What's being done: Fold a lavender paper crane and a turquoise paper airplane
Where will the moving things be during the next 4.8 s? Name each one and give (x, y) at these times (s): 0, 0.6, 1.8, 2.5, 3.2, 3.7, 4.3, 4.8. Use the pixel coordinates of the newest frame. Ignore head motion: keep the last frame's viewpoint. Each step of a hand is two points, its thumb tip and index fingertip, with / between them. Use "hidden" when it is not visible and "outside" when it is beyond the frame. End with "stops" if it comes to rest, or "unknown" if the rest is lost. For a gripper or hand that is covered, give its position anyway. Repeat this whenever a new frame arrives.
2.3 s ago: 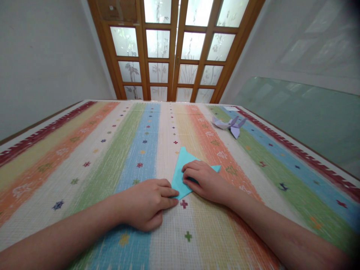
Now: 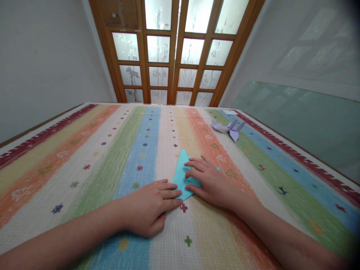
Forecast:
turquoise folded paper: (188, 176) (188, 176) (188, 177) (188, 178) (189, 178) (188, 178) (196, 185) (205, 194)
left hand: (165, 220)/(188, 206) (166, 219)/(187, 208) (175, 232)/(180, 215) (164, 226)/(158, 224) (173, 210)/(175, 201) (173, 213)/(177, 206) (170, 202)/(179, 200) (169, 190)/(174, 184)
right hand: (188, 187)/(186, 180) (199, 187)/(191, 159) (184, 192)/(171, 179) (185, 192)/(172, 178) (187, 184)/(177, 180) (184, 188)/(172, 178) (186, 190)/(180, 183) (185, 190)/(180, 181)

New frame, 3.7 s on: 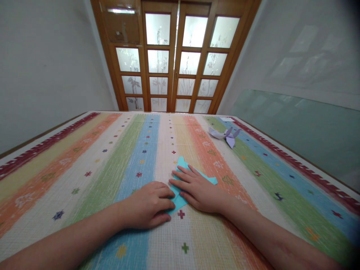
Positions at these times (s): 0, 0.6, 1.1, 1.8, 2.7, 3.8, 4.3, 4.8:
turquoise folded paper: (185, 184) (193, 191) (202, 200) (197, 199) (197, 199) (197, 194) stops
left hand: (171, 219)/(175, 212) (168, 208)/(176, 206) (167, 196)/(172, 190) (165, 190)/(166, 194) (168, 199)/(170, 198) (173, 199)/(175, 200) (173, 203)/(174, 206) (173, 203)/(177, 206)
right hand: (182, 194)/(170, 184) (183, 196)/(178, 189) (183, 196)/(177, 187) (183, 198)/(185, 199) (182, 205)/(179, 209) (185, 200)/(184, 201) (185, 202)/(182, 202) (185, 203)/(184, 209)

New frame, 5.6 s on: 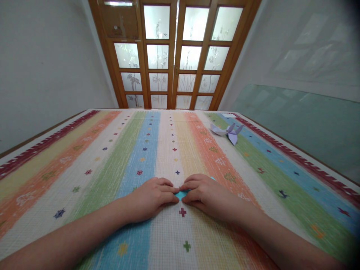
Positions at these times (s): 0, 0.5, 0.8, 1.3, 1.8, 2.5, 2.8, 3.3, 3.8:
left hand: (174, 202)/(183, 204) (172, 206)/(183, 201) (173, 206)/(180, 204) (163, 210)/(156, 212) (165, 207)/(154, 207) (174, 200)/(172, 200) (174, 197)/(170, 199) (173, 199)/(179, 195) (173, 199)/(178, 196)
right hand: (186, 202)/(184, 208) (191, 197)/(181, 195) (195, 199)/(195, 195) (202, 194)/(210, 191) (207, 195)/(212, 185) (190, 204)/(191, 204) (190, 198)/(190, 202) (189, 192)/(190, 195) (185, 188)/(190, 192)

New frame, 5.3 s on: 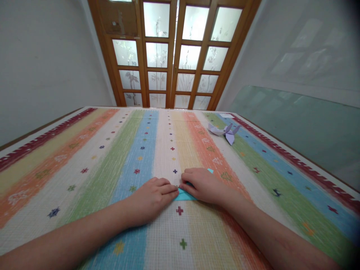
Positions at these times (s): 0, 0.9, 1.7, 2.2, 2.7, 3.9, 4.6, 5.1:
left hand: (172, 202)/(181, 195) (172, 202)/(182, 197) (172, 204)/(182, 197) (171, 204)/(182, 197) (170, 203)/(181, 196) (168, 206)/(168, 202) (167, 202)/(171, 200) (163, 199)/(168, 200)
right hand: (180, 186)/(186, 187) (184, 181)/(177, 168) (211, 167)/(198, 157) (199, 199)/(190, 193) unknown

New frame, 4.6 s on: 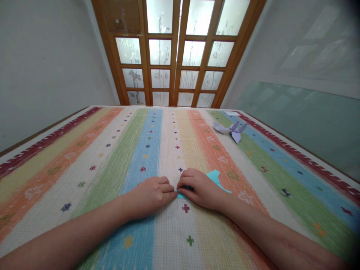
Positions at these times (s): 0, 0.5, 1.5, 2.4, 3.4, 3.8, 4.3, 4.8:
left hand: (174, 200)/(177, 198) (170, 197)/(175, 197) (170, 192)/(169, 194) (170, 192)/(171, 192) (167, 198)/(168, 199) (167, 198)/(169, 202) (166, 197)/(165, 202) (165, 196)/(163, 202)

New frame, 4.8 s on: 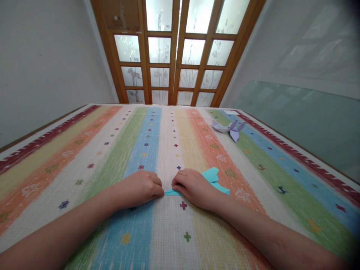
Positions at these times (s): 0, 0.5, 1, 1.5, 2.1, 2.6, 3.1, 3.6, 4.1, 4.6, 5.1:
turquoise folded paper: (199, 185) (199, 185) (199, 185) (199, 185) (199, 185) (200, 184) (201, 185) (200, 182) (196, 169) (180, 173) (174, 185)
left hand: (163, 193)/(161, 200) (159, 191)/(155, 200) (152, 192)/(149, 201) (160, 196)/(160, 200) (151, 196)/(150, 203) (171, 193)/(170, 193) (171, 194)/(172, 189) (169, 185)/(170, 184) (166, 183)/(172, 182) (163, 183)/(169, 169) (165, 193)/(169, 188)
right hand: (173, 187)/(175, 188) (174, 187)/(175, 189) (173, 187)/(175, 189) (173, 187)/(175, 189) (174, 188)/(175, 189) (174, 187)/(175, 188) (176, 191)/(175, 191) (176, 185)/(174, 182) (182, 177)/(179, 173) (186, 180)/(183, 175) (184, 181)/(176, 183)

